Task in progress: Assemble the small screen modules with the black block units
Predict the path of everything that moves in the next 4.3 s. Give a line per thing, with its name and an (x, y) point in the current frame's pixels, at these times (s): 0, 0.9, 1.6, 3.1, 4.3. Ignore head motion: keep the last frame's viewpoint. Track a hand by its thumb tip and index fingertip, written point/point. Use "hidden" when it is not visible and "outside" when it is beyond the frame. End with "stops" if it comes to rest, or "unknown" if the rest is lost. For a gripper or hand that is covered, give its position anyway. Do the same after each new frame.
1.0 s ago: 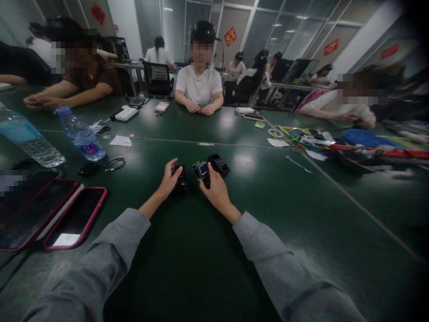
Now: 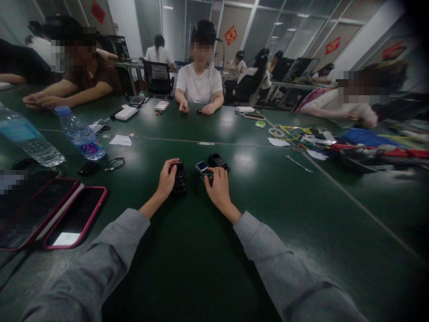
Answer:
black block unit: (176, 178) (163, 175) stops
left hand: (175, 166)/(178, 160) (164, 161)/(167, 158) (167, 162)/(172, 162) stops
right hand: (208, 177)/(208, 169) (209, 177)/(208, 169) (185, 199)/(179, 181) stops

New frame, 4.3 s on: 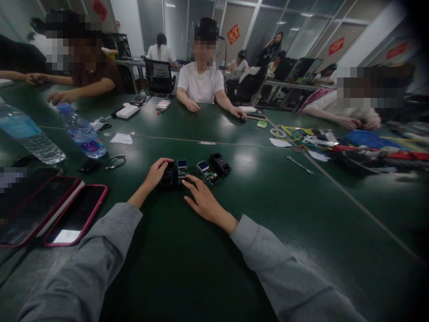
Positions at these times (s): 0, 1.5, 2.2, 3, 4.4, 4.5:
right hand: (187, 198)/(182, 181) (197, 187)/(195, 176) stops

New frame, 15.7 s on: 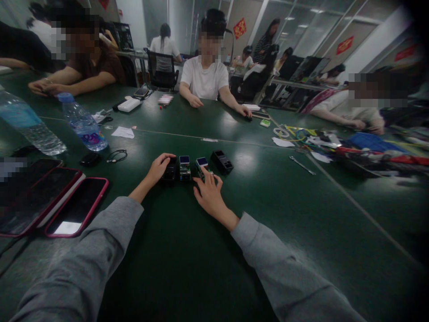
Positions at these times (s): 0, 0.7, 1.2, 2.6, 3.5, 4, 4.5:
black block unit: (222, 162) (222, 162) (222, 162) (216, 172) (224, 175) (329, 232) (421, 268)
right hand: (196, 188)/(194, 180) (197, 188)/(193, 180) (197, 186)/(193, 178) (227, 172)/(224, 165) (223, 175)/(227, 165) (326, 239)/(329, 217) (396, 246)/(411, 228)

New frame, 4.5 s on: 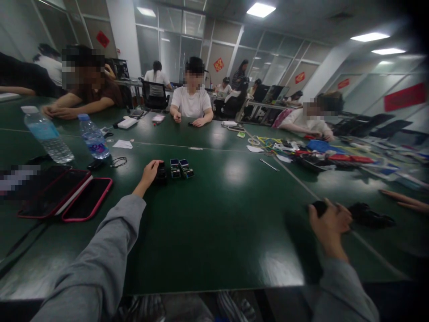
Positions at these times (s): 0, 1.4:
right hand: (313, 203)/(324, 193) (198, 173)/(196, 171)

